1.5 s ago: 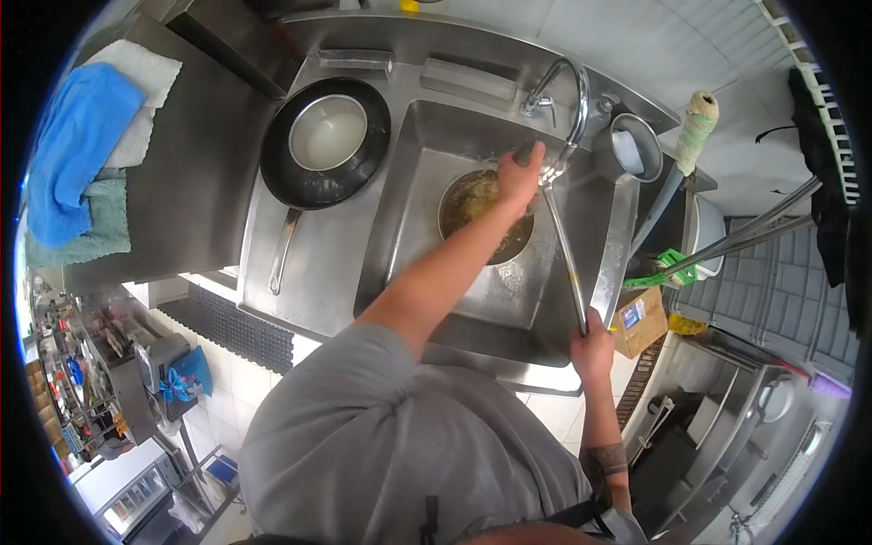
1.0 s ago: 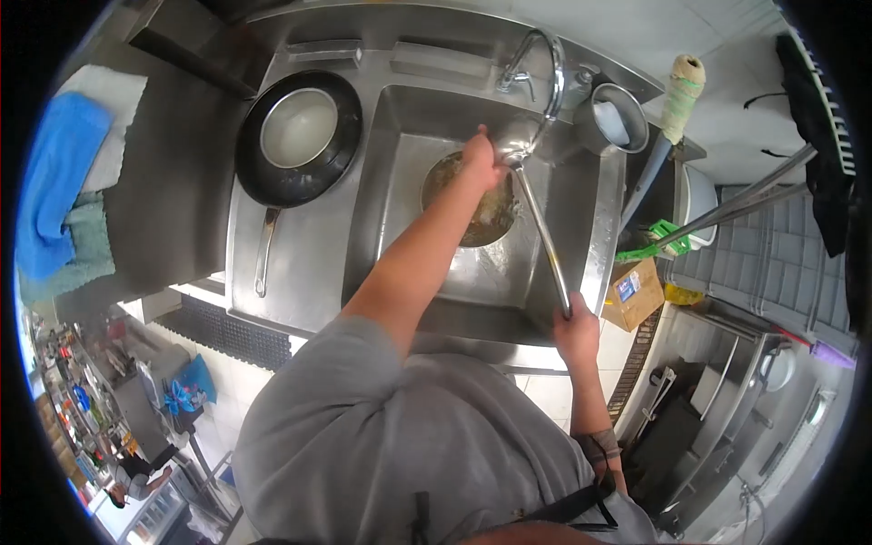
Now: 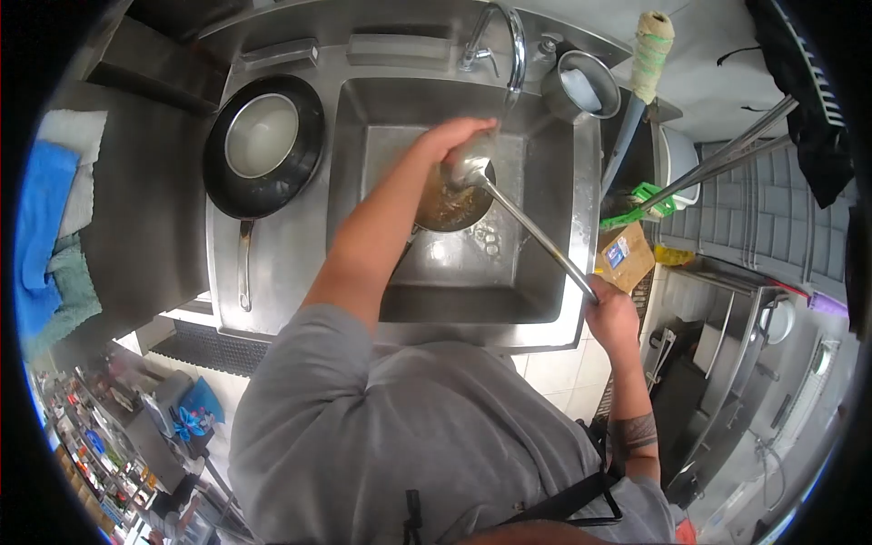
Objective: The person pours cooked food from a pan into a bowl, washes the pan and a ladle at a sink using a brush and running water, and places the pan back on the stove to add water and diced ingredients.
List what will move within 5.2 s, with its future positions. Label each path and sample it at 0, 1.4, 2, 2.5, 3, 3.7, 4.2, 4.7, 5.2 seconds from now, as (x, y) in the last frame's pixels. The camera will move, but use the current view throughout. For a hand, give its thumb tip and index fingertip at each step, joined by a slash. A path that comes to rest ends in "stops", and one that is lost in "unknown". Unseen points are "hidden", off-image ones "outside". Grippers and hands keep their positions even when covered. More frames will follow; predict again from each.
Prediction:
long steel ladle with wooden handle: (525, 223) (519, 235) (521, 259) (408, 178) (324, 107) (326, 100) stops
left hand: (493, 119)/(495, 137) (469, 157)/(456, 154) (454, 152)/(453, 147) (283, 215)/(273, 214) (228, 270)/(224, 277) (405, 245)/(404, 230) (510, 102)/(531, 104) (423, 181)/(420, 177) (446, 252)/(438, 253)
right hand: (591, 299)/(589, 286) (532, 312)/(535, 304) (540, 336)/(543, 323) (431, 256)/(445, 253) (329, 142)/(340, 143) (490, 84)/(475, 83) (515, 88)/(509, 101) (662, 76)/(651, 81) (737, 172)/(743, 162)

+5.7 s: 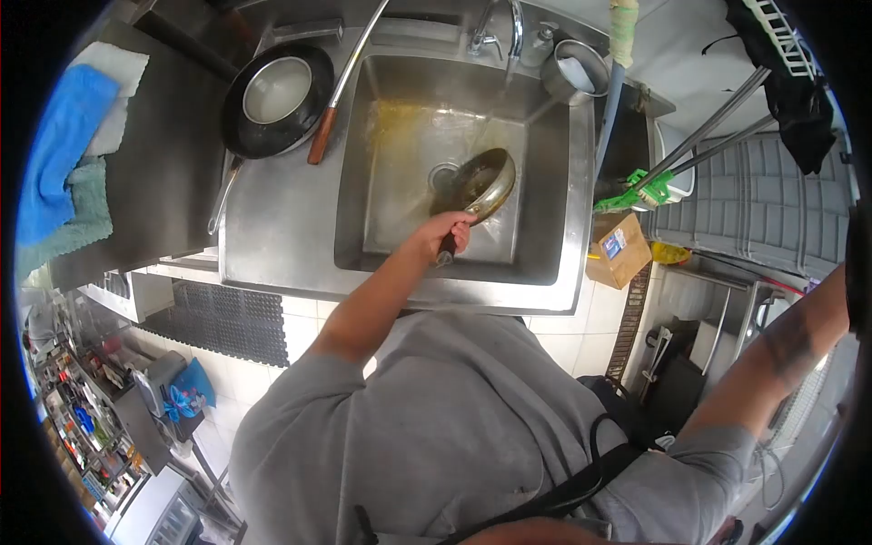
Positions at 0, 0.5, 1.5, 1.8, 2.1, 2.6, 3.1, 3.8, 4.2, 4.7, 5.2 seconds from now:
stained metal frying pan with black grip: (480, 187) (437, 138) (465, 144) (469, 145) stops
bamboo wok brush: hidden (513, 169) (482, 151) (459, 155) (444, 164) (499, 150) (480, 169) (509, 143) (470, 138) (474, 148) (478, 177)
left hand: (473, 212)/(462, 220) (428, 219)/(418, 227) (429, 213)/(429, 219) (433, 217)/(432, 223) (436, 216)/(433, 219) (426, 210)/(425, 212) stops
right hand: (759, 181)/(772, 161) (515, 180)/(523, 152) (467, 160)/(472, 162) (446, 157)/(454, 155) (431, 144)/(434, 149) (481, 150)/(482, 148) (481, 176)/(485, 177) (497, 156)/(501, 155) (447, 129)/(447, 143) (453, 147)/(459, 154) (473, 173)/(475, 171)

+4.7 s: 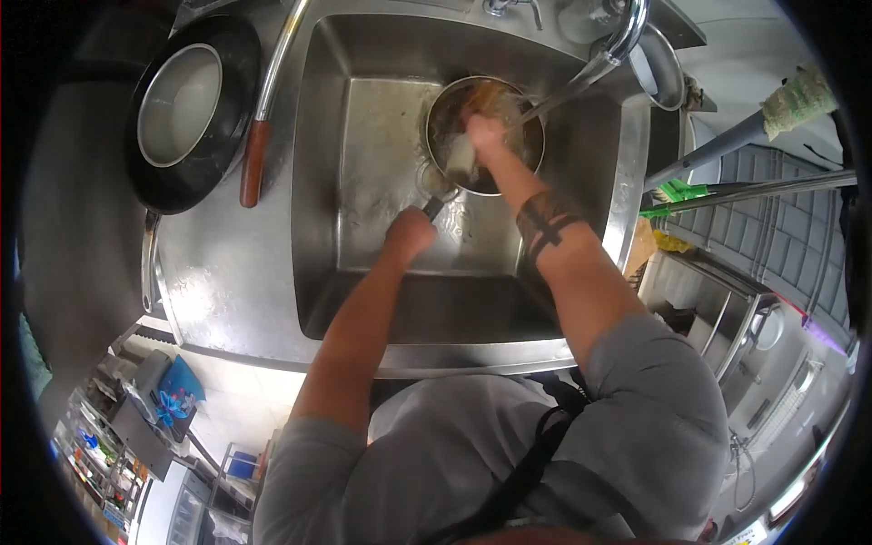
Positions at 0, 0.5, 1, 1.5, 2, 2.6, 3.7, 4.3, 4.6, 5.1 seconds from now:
bamboo wok brush: (474, 131) (480, 174) (507, 149) (498, 192) (450, 148) (490, 148) (497, 155) (507, 139) (524, 200) (512, 195)
right hand: (449, 135)/(455, 141) (476, 175)/(478, 169) (488, 158)/(488, 162) (478, 191)/(483, 189) (442, 130)/(438, 140) (485, 146)/(485, 146) (485, 160)/(485, 165) (491, 138)/(492, 132) (514, 212)/(518, 204) (490, 190)/(498, 187)

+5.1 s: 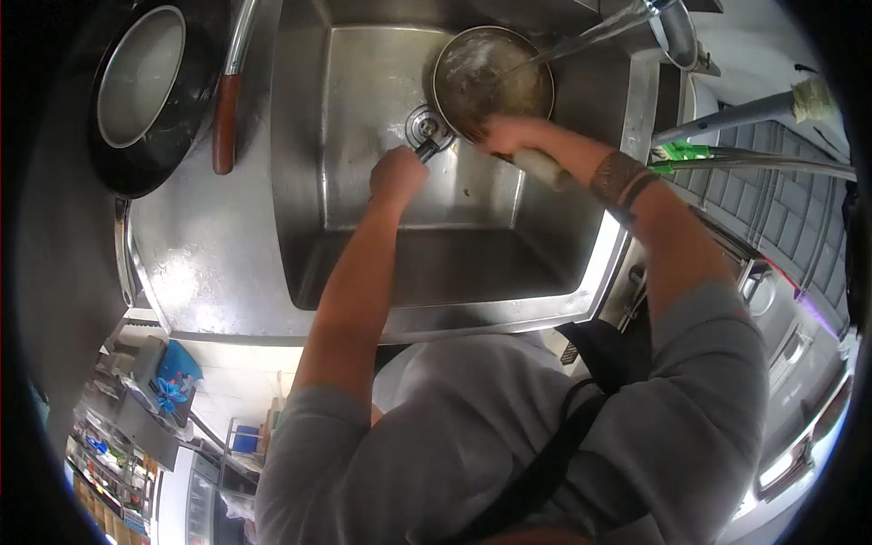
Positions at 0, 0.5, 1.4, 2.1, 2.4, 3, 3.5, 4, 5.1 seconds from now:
stained metal frying pan with black grip: (493, 86) (487, 83) (491, 82) (497, 84) (494, 84) (493, 83) (495, 84) (491, 79) (561, 198)
bamboo wok brush: (510, 144) (530, 79) (501, 95) (510, 139) (506, 112) (510, 92) (540, 143) (467, 118) (809, 379)
left hand: (414, 167)/(410, 164) (408, 166)/(405, 166) (413, 166)/(408, 165) (418, 170)/(415, 169) (417, 167)/(415, 165) (421, 173)/(416, 170) (416, 168)/(412, 167) (417, 166)/(414, 164) (500, 279)/(475, 289)
right hand: (486, 139)/(494, 135) (527, 86)/(523, 82) (479, 95)/(479, 98) (496, 140)/(497, 137) (489, 118)/(490, 117) (490, 95)/(492, 93) (530, 150)/(529, 145) (443, 99)/(445, 110) (791, 402)/(825, 349)

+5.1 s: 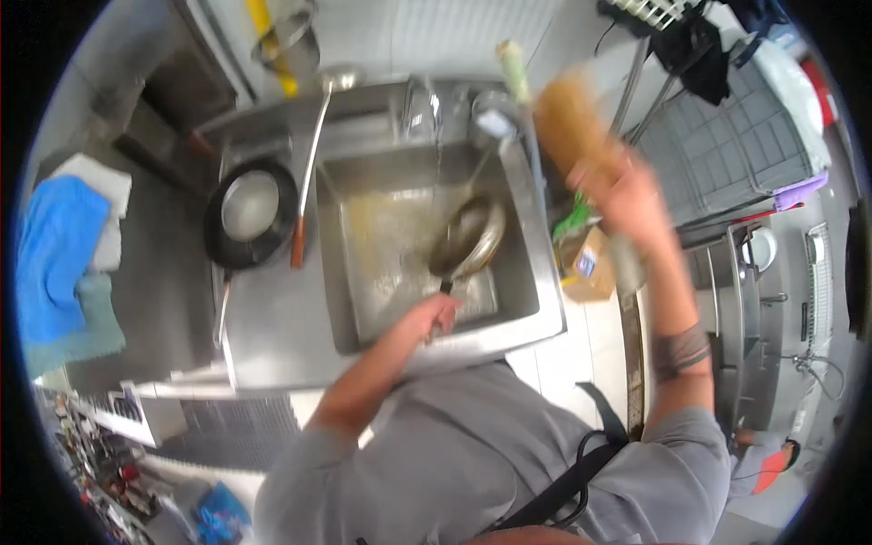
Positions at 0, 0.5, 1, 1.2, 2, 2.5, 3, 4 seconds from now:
stained metal frying pan with black grip: (469, 238) (437, 210) (423, 211) (427, 210) (440, 217) (436, 222) (451, 236) (427, 215)
steel wool scrubber: hidden hidden hidden hidden (430, 233) (436, 206) (436, 224) hidden
left hand: (460, 302)/(445, 309) (435, 314)/(423, 309) (424, 308)/(412, 307) (427, 311)/(415, 308) (426, 302)/(416, 301) (424, 305)/(412, 305) (429, 313)/(419, 308) (412, 287)/(410, 287)
right hand: (579, 177)/(587, 144) (577, 56)/(573, 49) (560, 55)/(551, 46) (462, 190)/(445, 185) (437, 246)/(429, 238) (439, 212)/(435, 202) (449, 228)/(443, 217) outside

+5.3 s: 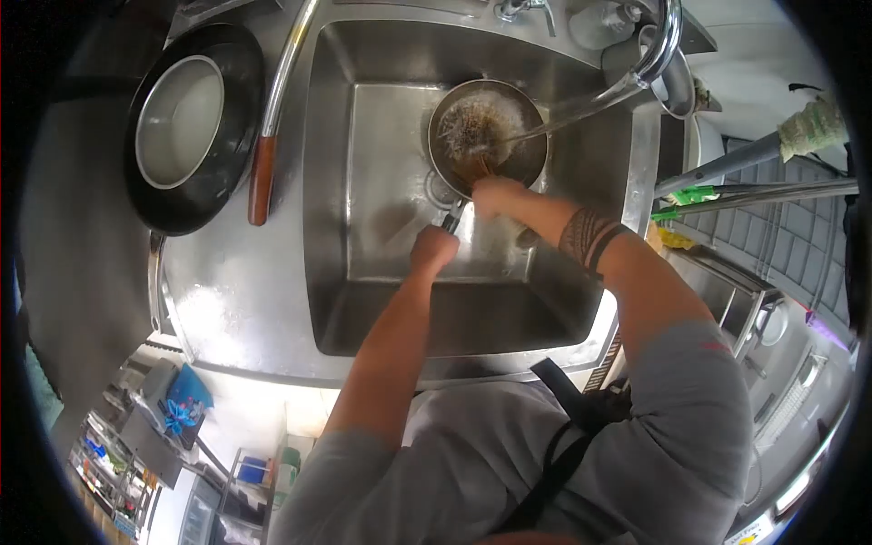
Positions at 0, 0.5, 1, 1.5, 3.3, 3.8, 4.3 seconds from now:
stained metal frying pan with black grip: (488, 140) (501, 142) (505, 145) (508, 143) hidden (443, 304) (328, 399)
bamboo wok brush: (492, 192) (513, 184) (507, 146) (489, 180) hidden hidden hidden
right hand: (496, 166)/(497, 163) (506, 188)/(505, 186) (480, 170)/(484, 172) (487, 162)/(490, 163) unknown

